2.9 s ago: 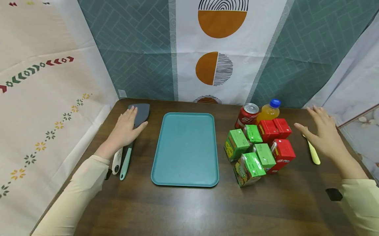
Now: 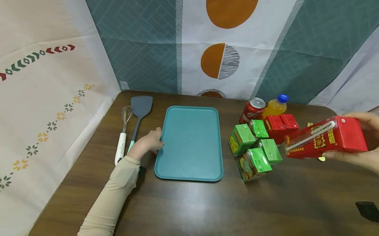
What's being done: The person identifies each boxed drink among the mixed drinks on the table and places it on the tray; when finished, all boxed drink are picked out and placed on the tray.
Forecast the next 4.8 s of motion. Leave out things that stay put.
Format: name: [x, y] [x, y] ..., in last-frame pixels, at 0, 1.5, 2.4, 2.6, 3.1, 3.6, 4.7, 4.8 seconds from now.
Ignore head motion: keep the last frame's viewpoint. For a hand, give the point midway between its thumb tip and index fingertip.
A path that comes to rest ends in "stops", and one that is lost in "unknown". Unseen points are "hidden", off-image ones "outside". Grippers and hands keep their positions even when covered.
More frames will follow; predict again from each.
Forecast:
red drink carton: [327, 138] [182, 108] [175, 105] stops
right hand: [330, 129] [179, 100] [172, 105] [173, 110] [221, 137] [272, 132] [283, 125] [284, 125]

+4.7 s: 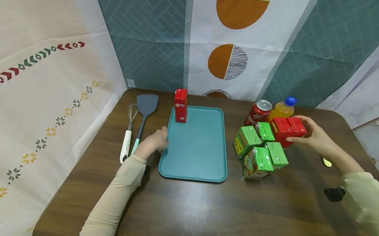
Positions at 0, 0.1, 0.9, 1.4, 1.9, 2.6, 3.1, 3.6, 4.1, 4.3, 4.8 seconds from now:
red drink carton: [297, 128] [297, 128] [328, 126] [314, 108] [243, 96] [200, 108] [196, 108] stops
right hand: [290, 129] [290, 129] [342, 116] [333, 102] [250, 92] [200, 98] [195, 98] [196, 97] [201, 89] [210, 92] [263, 111]

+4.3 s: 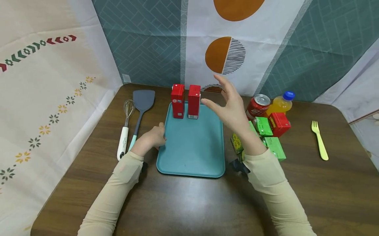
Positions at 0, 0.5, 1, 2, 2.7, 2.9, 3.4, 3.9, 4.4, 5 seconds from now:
red drink carton: [280, 124] [280, 124] [280, 124] [281, 123] [290, 97] [272, 88] [230, 72] [215, 93] [205, 95] [212, 102]
right hand: [207, 88] [261, 106] [279, 118] [279, 125] [294, 93] [278, 80] [231, 64] [212, 85] [204, 88] [212, 98]

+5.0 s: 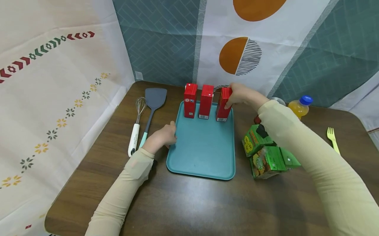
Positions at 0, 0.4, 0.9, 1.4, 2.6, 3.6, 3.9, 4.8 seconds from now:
green carton with yellow flowers: [290, 159] [290, 159] [290, 159] [290, 159] [289, 156] [319, 181] [283, 169] [199, 111]
right hand: [225, 99] [223, 95] [239, 93] [271, 128] [284, 158] [327, 182] [305, 172] [197, 104]

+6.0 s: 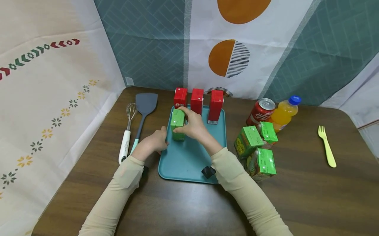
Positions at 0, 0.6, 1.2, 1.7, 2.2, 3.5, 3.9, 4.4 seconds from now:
green carton with picture label: [261, 164] [261, 164] [261, 164] [261, 164] [261, 164] [261, 166] [261, 166] [246, 164]
right hand: [174, 119] [173, 117] [197, 147] [252, 161] [274, 165] [263, 166] [263, 167] [248, 164]

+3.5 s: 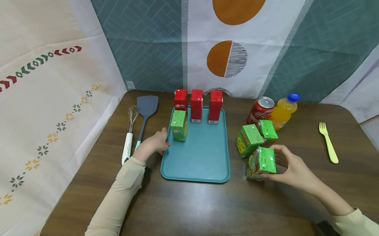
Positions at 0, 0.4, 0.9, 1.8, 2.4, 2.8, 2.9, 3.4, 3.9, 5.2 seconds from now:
green carton with picture label: [261, 163] [261, 163] [246, 161] [199, 127] stops
right hand: [264, 163] [264, 164] [248, 162] [200, 123] [198, 122] [198, 121] [198, 121] [206, 130] [234, 139] [244, 138]

